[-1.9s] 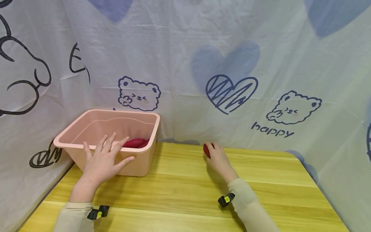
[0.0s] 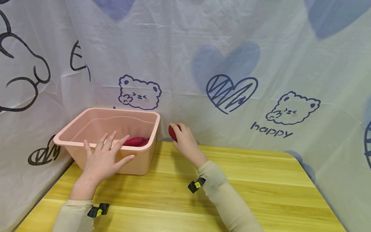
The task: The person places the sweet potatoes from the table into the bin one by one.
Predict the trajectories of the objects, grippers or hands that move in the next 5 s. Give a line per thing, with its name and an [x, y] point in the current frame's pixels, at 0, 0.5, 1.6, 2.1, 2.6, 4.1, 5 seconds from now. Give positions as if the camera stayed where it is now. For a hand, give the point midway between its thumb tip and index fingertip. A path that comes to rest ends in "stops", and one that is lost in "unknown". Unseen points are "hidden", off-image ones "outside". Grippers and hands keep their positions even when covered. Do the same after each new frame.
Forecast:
purple-red sweet potato: [174, 133] [167, 127] [152, 116] [147, 118] [144, 121] [143, 142] [143, 142]
right hand: [171, 131] [165, 125] [150, 114] [146, 112] [143, 114] [143, 117] [147, 121]

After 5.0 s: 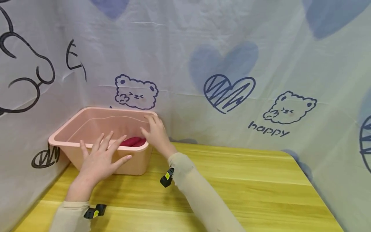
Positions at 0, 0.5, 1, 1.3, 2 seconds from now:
right hand: [144, 121] [147, 126] [155, 130] [165, 133] [200, 143]

